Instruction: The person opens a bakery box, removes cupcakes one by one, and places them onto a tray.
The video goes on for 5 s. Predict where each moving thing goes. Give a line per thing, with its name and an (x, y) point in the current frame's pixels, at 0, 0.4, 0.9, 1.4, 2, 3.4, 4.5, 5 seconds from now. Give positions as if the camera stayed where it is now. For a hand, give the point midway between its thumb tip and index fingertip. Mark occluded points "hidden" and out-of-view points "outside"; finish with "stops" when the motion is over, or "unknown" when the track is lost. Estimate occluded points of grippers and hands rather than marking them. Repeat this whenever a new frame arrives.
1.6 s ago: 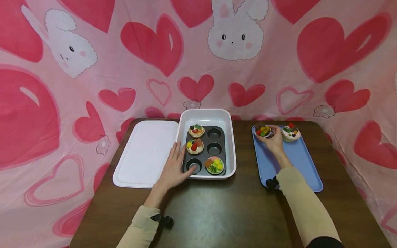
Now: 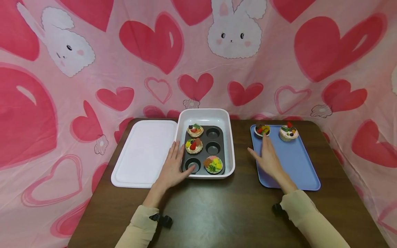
cupcake with yellow and green topping: (213, 165) (213, 165) (213, 165) (213, 165) (213, 165) (215, 159) (223, 153) (225, 151)
right hand: (258, 140) (241, 149) (218, 158) (209, 164) (210, 167) (212, 162) (220, 156) (222, 151)

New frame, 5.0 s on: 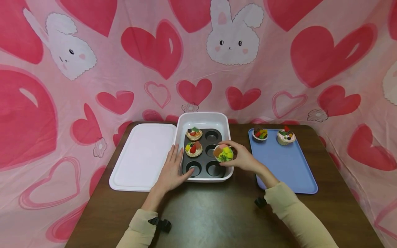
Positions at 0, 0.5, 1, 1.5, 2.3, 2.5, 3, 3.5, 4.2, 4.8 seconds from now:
cupcake with yellow and green topping: (223, 154) (232, 148) (239, 148) (249, 149) (268, 151) (271, 151) (280, 150) (287, 152) stops
right hand: (221, 154) (233, 148) (241, 149) (251, 150) (271, 151) (275, 151) (283, 150) (291, 152) (292, 153) (293, 154)

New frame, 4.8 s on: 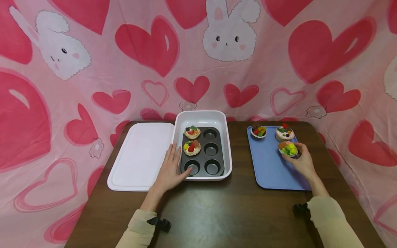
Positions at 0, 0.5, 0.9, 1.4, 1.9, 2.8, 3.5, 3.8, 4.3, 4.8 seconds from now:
left hand: (185, 159) (185, 159) (185, 159) (184, 159) (179, 165) (179, 166) unknown
right hand: (292, 151) (292, 149) (293, 150) (292, 148) (276, 139) (212, 130) (193, 129) (191, 129) (191, 134) (191, 134)

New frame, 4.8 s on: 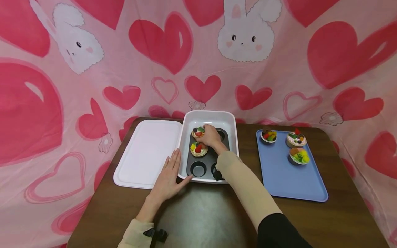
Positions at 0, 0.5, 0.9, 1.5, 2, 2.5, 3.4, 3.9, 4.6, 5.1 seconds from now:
cupcake with strawberry, orange slices and green leaf: (199, 132) (201, 129) (203, 126) (219, 123) (242, 129) (263, 137) (270, 150) stops
right hand: (199, 134) (201, 129) (202, 126) (217, 120) (242, 128) (264, 136) (272, 149) (272, 151) (271, 150) (251, 146)

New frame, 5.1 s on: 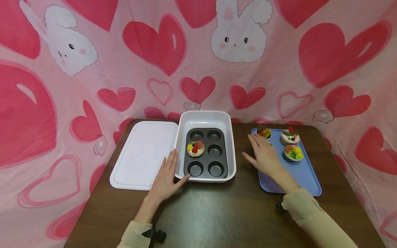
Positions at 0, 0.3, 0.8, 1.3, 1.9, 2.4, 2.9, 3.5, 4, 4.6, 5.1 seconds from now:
cream cupcake with strawberry and yellow fruit: (195, 148) (195, 148) (195, 148) (195, 148) (195, 149) (196, 149) (195, 150) (198, 144) (200, 139) (207, 140) (222, 149)
right hand: (247, 145) (225, 146) (202, 148) (191, 148) (193, 150) (193, 149) (192, 151) (194, 144) (198, 139) (207, 139) (222, 148)

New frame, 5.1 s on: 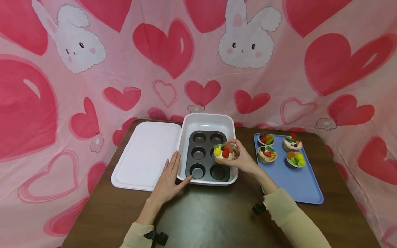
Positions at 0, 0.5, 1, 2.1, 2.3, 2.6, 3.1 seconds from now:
cream cupcake with strawberry and yellow fruit: (225, 153) (251, 164) (276, 170) (299, 181) stops
right hand: (225, 152) (251, 163) (277, 170) (302, 181) (304, 181) (305, 181) (309, 181)

